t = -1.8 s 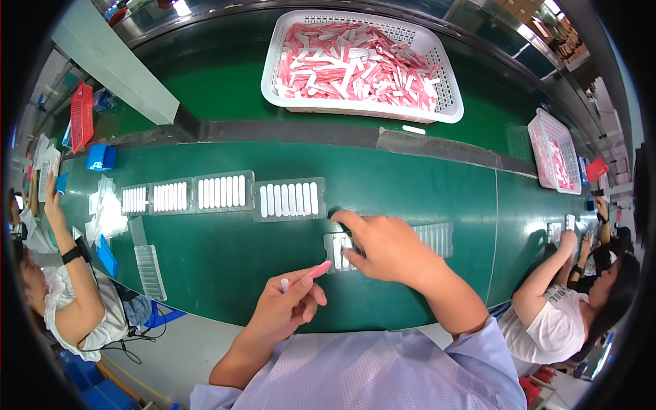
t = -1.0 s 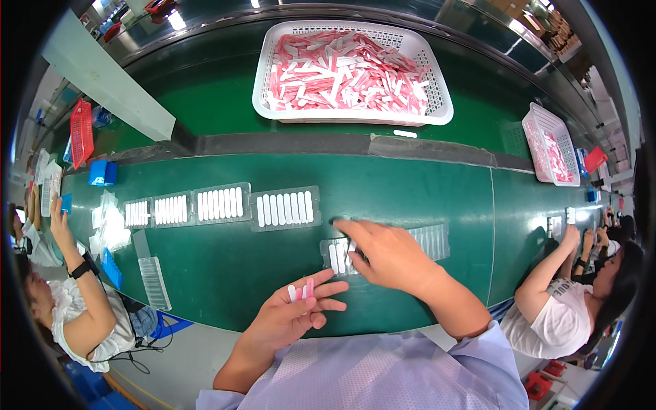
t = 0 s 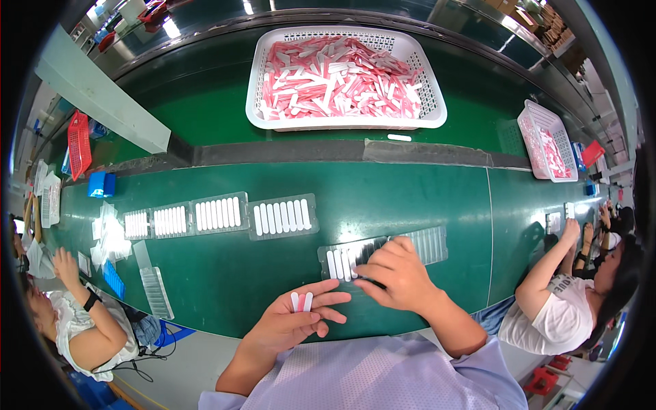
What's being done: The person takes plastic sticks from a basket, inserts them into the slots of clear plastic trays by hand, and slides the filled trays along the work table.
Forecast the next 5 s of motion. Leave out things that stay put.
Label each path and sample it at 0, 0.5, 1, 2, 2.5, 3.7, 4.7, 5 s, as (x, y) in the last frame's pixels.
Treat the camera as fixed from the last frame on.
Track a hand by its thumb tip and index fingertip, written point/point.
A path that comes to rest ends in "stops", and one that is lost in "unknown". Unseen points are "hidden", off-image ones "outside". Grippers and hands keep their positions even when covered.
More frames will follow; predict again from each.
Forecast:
bunch of pink and white sticks: (301, 301) (326, 309) hidden hidden (333, 303) (334, 295) hidden hidden
pink and white plastic stick: hidden (337, 308) (367, 262) (361, 261) stops
pink and white plastic stick: hidden hidden hidden hidden (350, 296) (343, 291) (387, 246) (373, 256)
left hand: (318, 314)/(335, 282) (344, 316)/(361, 289) (325, 296)/(335, 309) (348, 317)/(327, 266) (340, 300)/(347, 304) (338, 300)/(348, 299) (332, 299)/(335, 296) (325, 301)/(330, 288)
right hand: (362, 282)/(363, 272) (354, 301)/(351, 296) (378, 265)/(380, 261) (336, 311)/(341, 301) (351, 302)/(349, 295) (357, 295)/(345, 288) (404, 241)/(402, 247) (377, 261)/(383, 258)

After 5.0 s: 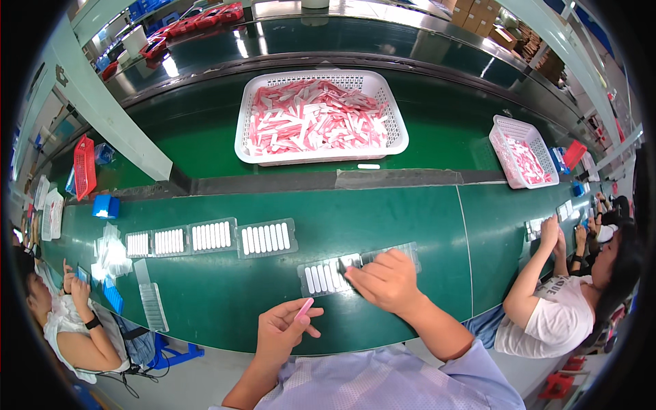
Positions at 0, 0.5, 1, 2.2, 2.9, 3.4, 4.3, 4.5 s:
pink and white plastic stick: (304, 307) (320, 303) (373, 261) (340, 272) (332, 281) (331, 275) (332, 274) (337, 277)
left hand: (306, 314)/(311, 302) (314, 313)/(319, 289) (338, 305)/(340, 276) (331, 304)/(333, 276) (330, 310)/(333, 285) (334, 310)/(334, 278) (331, 309)/(333, 282) (328, 303)/(325, 274)
right hand: (352, 276)/(357, 273) (335, 298)/(335, 288) (390, 254)/(386, 261) (350, 300)/(345, 273) (351, 310)/(343, 281) (350, 303)/(347, 273) (347, 295)/(346, 273) (344, 291)/(341, 272)

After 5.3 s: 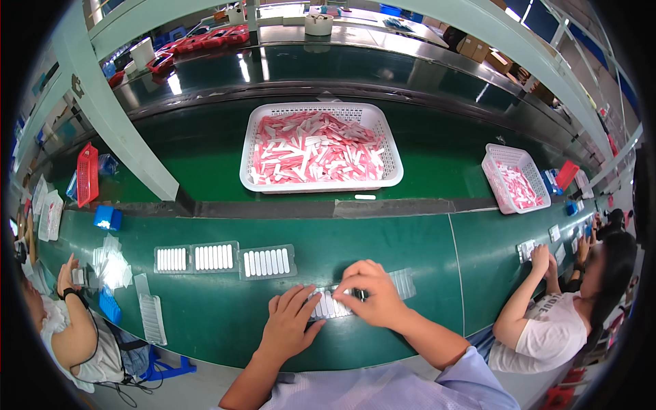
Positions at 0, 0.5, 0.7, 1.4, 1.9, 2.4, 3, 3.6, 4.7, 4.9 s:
clear plastic slotted tray: (330, 302) (330, 302) (330, 302) (326, 297) (340, 273) (315, 259) (297, 266) (269, 260) (275, 261) (275, 261)
clear plastic slotted tray: (398, 286) (398, 286) (398, 286) (374, 292) (397, 275) (371, 256) (357, 269) (334, 261) stops
clear plastic slotted tray: (153, 319) (153, 319) (153, 319) (153, 319) (153, 319) (153, 319) (153, 319) (154, 320) (280, 308) (289, 311)
clear plastic slotted tray: hidden hidden hidden hidden hidden hidden hidden (183, 300) (319, 330) (320, 338)
clear tray of white sticks: (268, 262) (268, 262) (268, 262) (268, 262) (268, 262) (268, 262) (240, 262) (220, 258) stops
clear tray of white sticks: (214, 256) (214, 256) (214, 256) (214, 256) (214, 256) (214, 256) (214, 256) (178, 246) stops
clear tray of white sticks: (172, 259) (172, 259) (172, 259) (172, 259) (172, 259) (172, 259) (172, 259) (145, 243) stops
pink and white plastic stick: (338, 297) (344, 277) (339, 295) hidden hidden hidden hidden hidden hidden hidden
left hand: (324, 323)/(319, 298) (323, 323)/(317, 294) (324, 323)/(313, 289) (325, 319)/(311, 284) (277, 304)/(252, 275) (199, 278)/(175, 262) (172, 276)/(150, 261) (195, 304)/(174, 284) (330, 342)/(310, 304) (308, 338)/(290, 304)
right hand: (341, 300)/(340, 286) (359, 270)/(357, 273) (347, 289)/(348, 287) (363, 315)/(357, 275) (362, 294)/(359, 275) (339, 277)/(333, 259) (318, 284)/(315, 266) (299, 284)/(294, 255) (315, 271)/(306, 242) (317, 272)/(309, 244)

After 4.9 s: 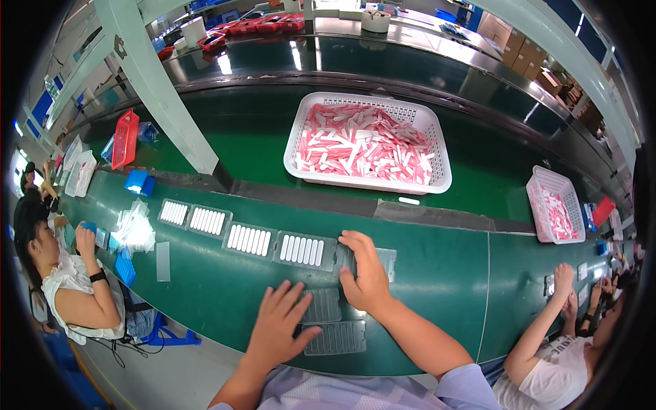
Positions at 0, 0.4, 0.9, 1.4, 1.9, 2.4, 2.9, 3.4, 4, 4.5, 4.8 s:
clear plastic slotted tray: (311, 305) (282, 293) (272, 302) (264, 309) (281, 302) (279, 303) (242, 297) (204, 289) stops
clear plastic slotted tray: (335, 338) (335, 338) (335, 338) (335, 338) (335, 338) (328, 341) (335, 310) (329, 320) (336, 318) stops
left hand: (322, 336)/(313, 298) (273, 311)/(274, 290) (282, 324)/(246, 285) (253, 331)/(267, 294) (281, 325)/(279, 286) (280, 326)/(278, 284) (244, 315)/(237, 280) (269, 311)/(262, 272) (399, 177)/(413, 163) (400, 176)/(417, 157) (408, 167)/(416, 156)
right hand: (347, 269)/(345, 239) (351, 269)/(346, 240) (357, 269)/(354, 244) (406, 256)/(417, 231) (447, 237)/(459, 217) (335, 351)/(324, 328) (337, 344)/(319, 326) (350, 341)/(340, 305) (381, 293)/(391, 276) stops

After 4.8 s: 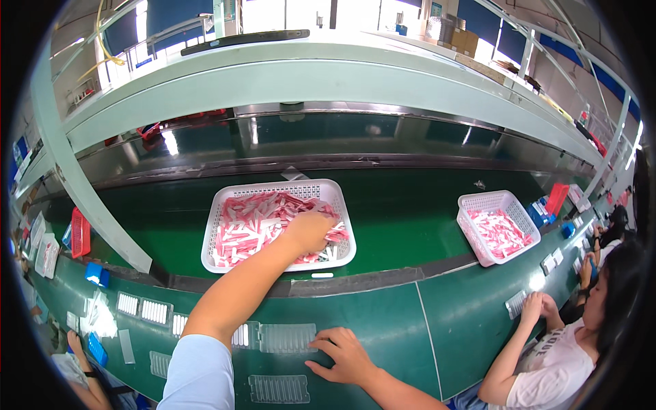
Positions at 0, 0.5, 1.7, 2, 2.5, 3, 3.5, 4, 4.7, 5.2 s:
clear plastic slotted tray: (243, 335) (243, 335) (243, 335) (243, 335) (243, 335) (243, 335) (243, 335) (191, 327) stops
clear plastic slotted tray: (287, 337) (287, 337) (287, 337) (287, 337) (287, 337) (287, 337) (292, 334) (237, 332) stops
clear plastic slotted tray: (279, 388) (279, 388) (279, 388) (279, 388) (279, 388) (279, 388) (279, 388) (279, 388) (288, 388) (287, 375)
clear tray of white sticks: (180, 325) (180, 325) (180, 325) (180, 325) (180, 325) (180, 325) (180, 325) (148, 322) stops
clear tray of white sticks: (155, 312) (155, 312) (155, 312) (155, 312) (155, 312) (155, 312) (155, 312) (124, 308) stops
clear tray of white sticks: (128, 303) (128, 303) (128, 303) (128, 303) (128, 303) (128, 303) (128, 303) (103, 300) stops
bunch of pink and white sticks: hidden hidden (347, 231) (329, 363) (315, 384) (301, 393) (291, 397) (283, 398) (251, 401) (237, 393)
left hand: (322, 240)/(328, 229) (307, 247)/(312, 232) (351, 242)/(348, 239) (342, 363)/(339, 362) (328, 390)/(334, 383) (316, 400)/(321, 402) (309, 408)/(309, 406) (299, 405)/(302, 407) (270, 408)/outside (257, 400)/(257, 399)
right hand: (311, 362)/(314, 347) (308, 364)/(309, 349) (318, 393)/(310, 358) (326, 382)/(321, 343) (304, 390)/(296, 384) outside/(282, 374) (309, 350)/(301, 324) (251, 349)/(243, 321) (304, 405)/(299, 379) (304, 390)/(296, 363)

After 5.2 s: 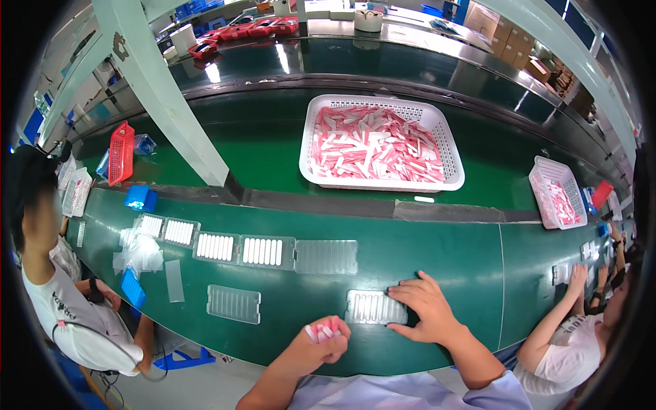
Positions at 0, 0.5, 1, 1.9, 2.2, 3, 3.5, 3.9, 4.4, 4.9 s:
bunch of pink and white sticks: (322, 331) (315, 318) (334, 326) (325, 313) (326, 317) (317, 309) (317, 311) (310, 314) (312, 311) (317, 314)
pink and white plastic stick: hidden hidden (365, 298) (360, 290) (353, 278) (353, 278) (353, 278) (353, 278) (352, 282) hidden
pink and white plastic stick: hidden hidden hidden hidden hidden (391, 295) (375, 300) (362, 302) stops
left hand: (347, 339)/(345, 337) (333, 318)/(345, 310) (353, 328)/(369, 320) (340, 313)/(350, 304) (344, 317)/(355, 310) (332, 315)/(334, 309) (332, 316)/(335, 311) (326, 318)/(328, 314) (321, 321)/(331, 310) (329, 322)/(338, 313)
right hand: (393, 325)/(394, 294) (399, 317)/(395, 284) (376, 289)/(374, 288) (365, 297)/(359, 278) (367, 304)/(368, 285) (393, 303)/(390, 299) (378, 306)/(382, 303) (361, 320)/(366, 301) (365, 280)/(370, 278) (381, 275)/(382, 270)

